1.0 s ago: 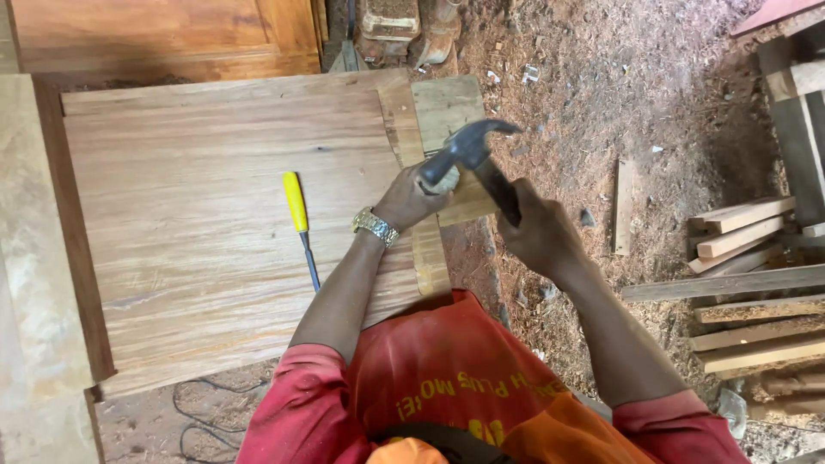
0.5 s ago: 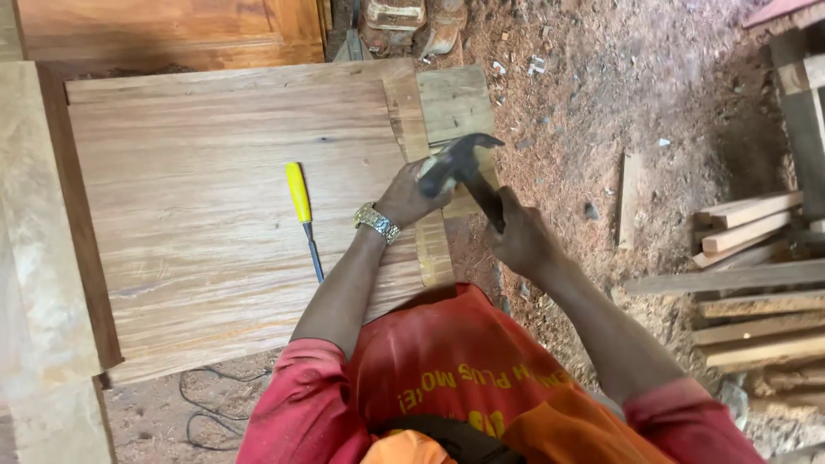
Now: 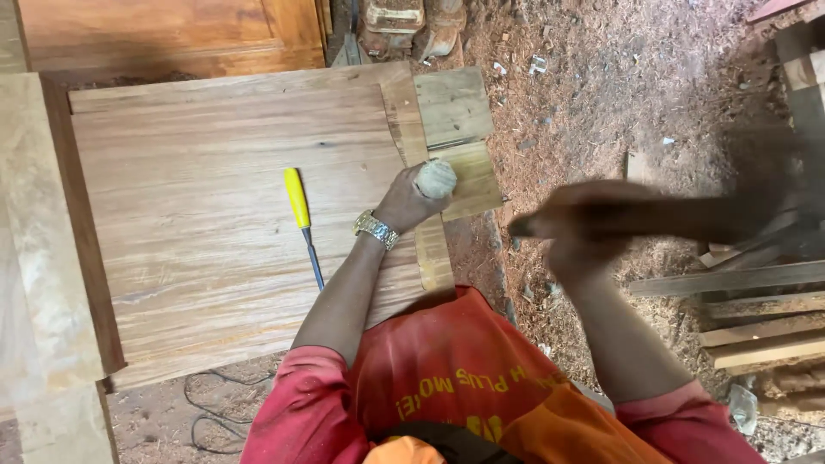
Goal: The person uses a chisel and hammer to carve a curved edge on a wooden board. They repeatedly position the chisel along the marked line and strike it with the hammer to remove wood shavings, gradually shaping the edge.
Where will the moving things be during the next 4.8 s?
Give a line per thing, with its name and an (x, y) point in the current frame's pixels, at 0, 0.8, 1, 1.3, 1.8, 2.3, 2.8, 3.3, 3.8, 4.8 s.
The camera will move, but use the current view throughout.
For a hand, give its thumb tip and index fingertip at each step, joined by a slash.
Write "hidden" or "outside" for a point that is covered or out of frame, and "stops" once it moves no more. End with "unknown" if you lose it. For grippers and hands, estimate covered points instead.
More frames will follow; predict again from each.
claw hammer: (670, 217) (500, 178) (540, 203) (569, 195) (556, 165) (527, 186) (569, 216) (586, 213) (579, 200) (568, 196)
wide chisel with wooden handle: (434, 180) (430, 179) (425, 160) (462, 189) (485, 215) (476, 210) (488, 223) (487, 211) (487, 198) (483, 193)
left hand: (450, 199)/(440, 171) (461, 193)/(444, 168) (458, 160)/(436, 146) (500, 190)/(486, 166) (519, 221)/(522, 198) (511, 211)/(503, 193) (527, 231)/(528, 219) (523, 216)/(526, 201) (523, 196)/(527, 182) (514, 195)/(517, 171)
right hand: (557, 197)/(567, 191) (502, 217)/(511, 209) (526, 231)/(535, 224) (557, 228)/(565, 216) (545, 192)/(546, 178) (527, 207)/(536, 188) (569, 227)/(572, 212) (581, 227)/(598, 216) (574, 218)/(594, 211) (551, 216)/(559, 212)

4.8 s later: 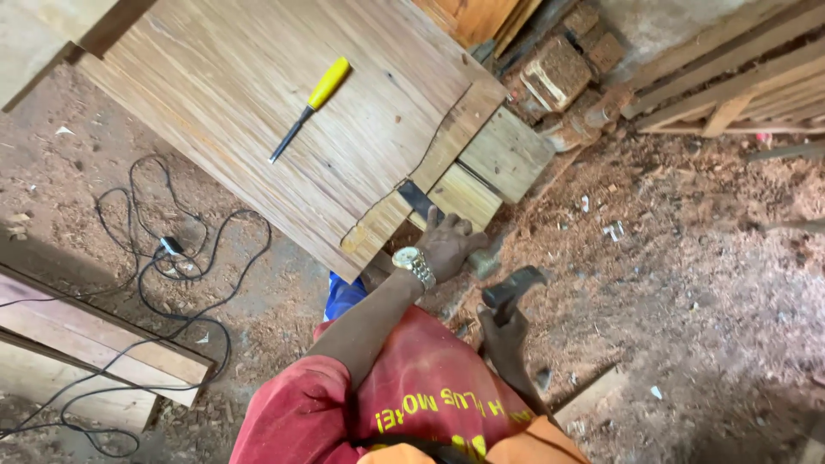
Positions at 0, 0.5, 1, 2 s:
claw hammer: (505, 305) (496, 287) (504, 298) (509, 297)
left hand: (464, 251)/(485, 237) (473, 256)/(485, 242) (469, 266)/(483, 255) (478, 248)/(493, 240)

